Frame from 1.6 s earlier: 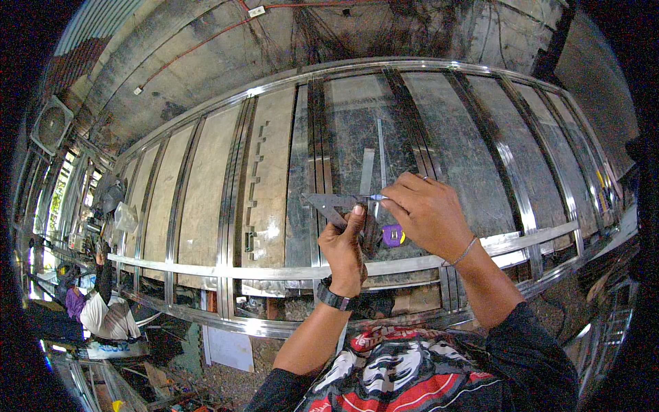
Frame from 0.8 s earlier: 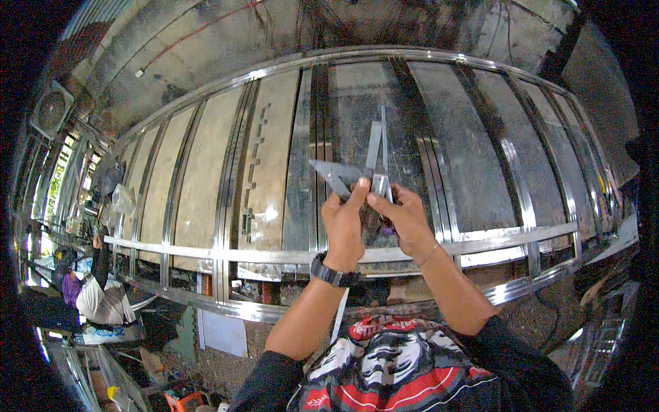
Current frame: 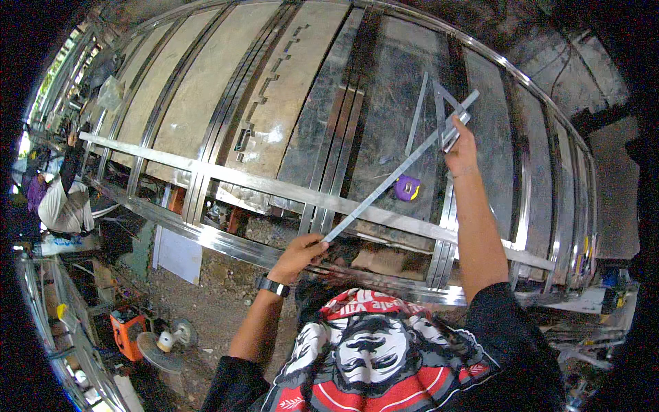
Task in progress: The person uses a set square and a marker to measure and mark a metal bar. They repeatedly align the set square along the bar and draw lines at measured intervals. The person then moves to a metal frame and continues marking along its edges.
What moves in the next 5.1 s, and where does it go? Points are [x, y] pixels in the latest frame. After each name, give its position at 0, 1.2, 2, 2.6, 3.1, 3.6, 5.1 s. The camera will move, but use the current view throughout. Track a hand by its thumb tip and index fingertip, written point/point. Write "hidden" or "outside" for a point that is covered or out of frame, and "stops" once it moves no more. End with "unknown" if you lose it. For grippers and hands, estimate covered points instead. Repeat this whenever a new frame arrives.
gray metal triangular set square: [447, 111] [433, 211] [417, 211] [415, 228] [408, 218] [422, 213] [381, 182]
white marker with blue tip: [457, 128] [436, 234] [419, 237] [416, 249] [411, 237] [428, 240] [411, 210]
long narrow flat metal bar: [396, 173] [337, 169] [314, 181] [314, 181] [314, 181] [314, 181] [386, 174]
left hand: [327, 245]/[328, 249] [238, 206]/[234, 196] [258, 243]/[259, 235] [263, 245]/[262, 235] [267, 236]/[267, 224] [361, 235]/[365, 227] [371, 175]/[379, 168]
right hand: [455, 117]/[451, 119] [446, 220]/[439, 215] [428, 219]/[425, 215] [424, 237]/[420, 233] [418, 225]/[414, 222] [436, 219]/[432, 223] [402, 192]/[400, 193]

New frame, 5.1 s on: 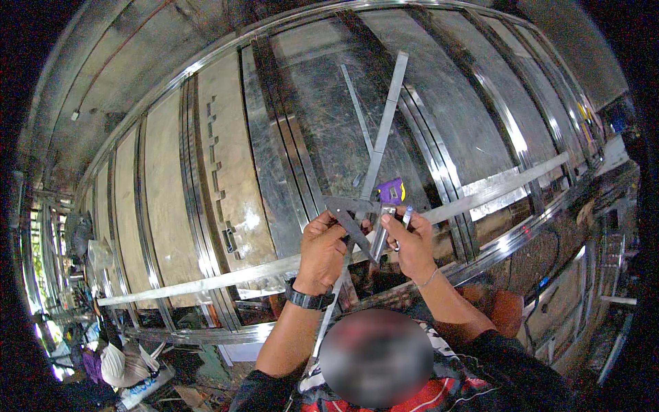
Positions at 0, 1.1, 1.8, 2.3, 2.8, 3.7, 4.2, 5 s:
gray metal triangular set square: [360, 220] [315, 223] [316, 222] [314, 220] [314, 220] [316, 222] [319, 222] [323, 221]
white marker with blue tip: [404, 227] [371, 238] [370, 238] [370, 238] [371, 239] [396, 250] [392, 227] [381, 232]
long narrow flat metal bar: [364, 201] [343, 205] [344, 204] [342, 204] [344, 204] [346, 204] stops
left hand: [347, 222]/[351, 210] [330, 225]/[324, 225] [332, 225]/[326, 225] [329, 223]/[325, 224] [329, 223]/[325, 226] [331, 220]/[328, 229] [334, 222]/[330, 230] [337, 222]/[334, 230]
right hand: [385, 217]/[385, 216] [344, 230]/[342, 227] [343, 231]/[341, 229] [341, 229]/[339, 229] [343, 229]/[340, 231] [387, 237]/[383, 220] [369, 226]/[365, 214] [359, 228]/[354, 218]

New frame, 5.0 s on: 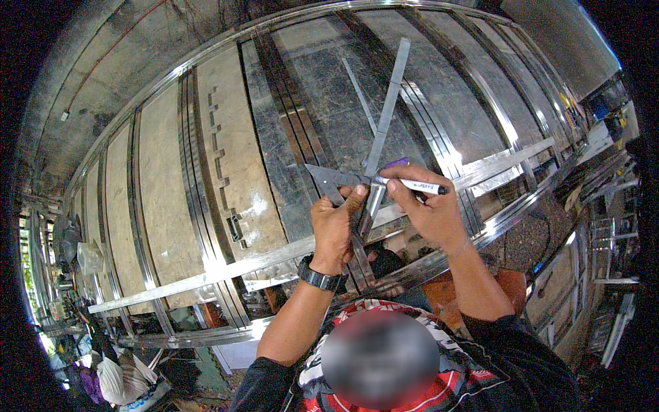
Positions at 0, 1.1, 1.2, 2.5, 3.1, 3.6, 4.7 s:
gray metal triangular set square: [347, 187] [344, 194] [342, 194] [335, 197] [338, 197] [336, 197] [340, 201]
white marker with blue tip: [412, 185] [387, 194] [385, 196] [388, 211] [391, 213] [390, 212] [409, 199]
left hand: [361, 188]/[359, 196] [344, 239]/[345, 236] [344, 239]/[345, 235] [359, 218]/[353, 208] [360, 218]/[355, 210] [359, 219]/[355, 209] [362, 220]/[354, 219]
right hand: [392, 182]/[385, 175] [368, 190]/[367, 181] [365, 193]/[364, 183] [366, 202]/[365, 191] [368, 202]/[367, 191] [367, 203]/[366, 190] [379, 197]/[380, 187]

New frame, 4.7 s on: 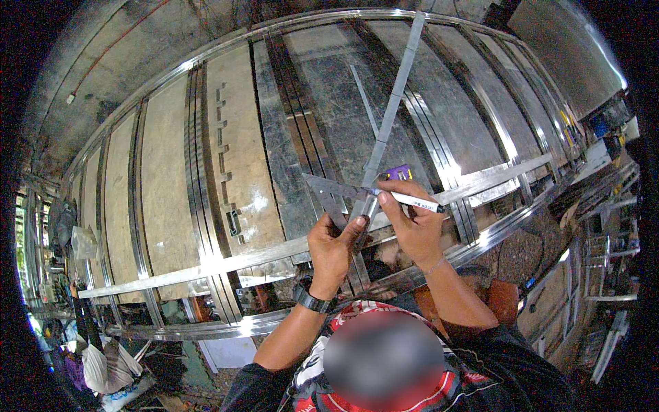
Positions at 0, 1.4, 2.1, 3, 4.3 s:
white marker with blue tip: [410, 200] [391, 208] [393, 212] [392, 223] [392, 221]
long narrow flat metal bar: [372, 170] [375, 160] [375, 152] [377, 149] [380, 138]
left hand: [363, 219]/[355, 218] [342, 247]/[343, 243] [352, 236]/[344, 236] [352, 204]/[352, 202] [352, 201]/[354, 202]
right hand: [382, 197]/[383, 188] [369, 198]/[368, 199] [367, 200]/[364, 202] stops

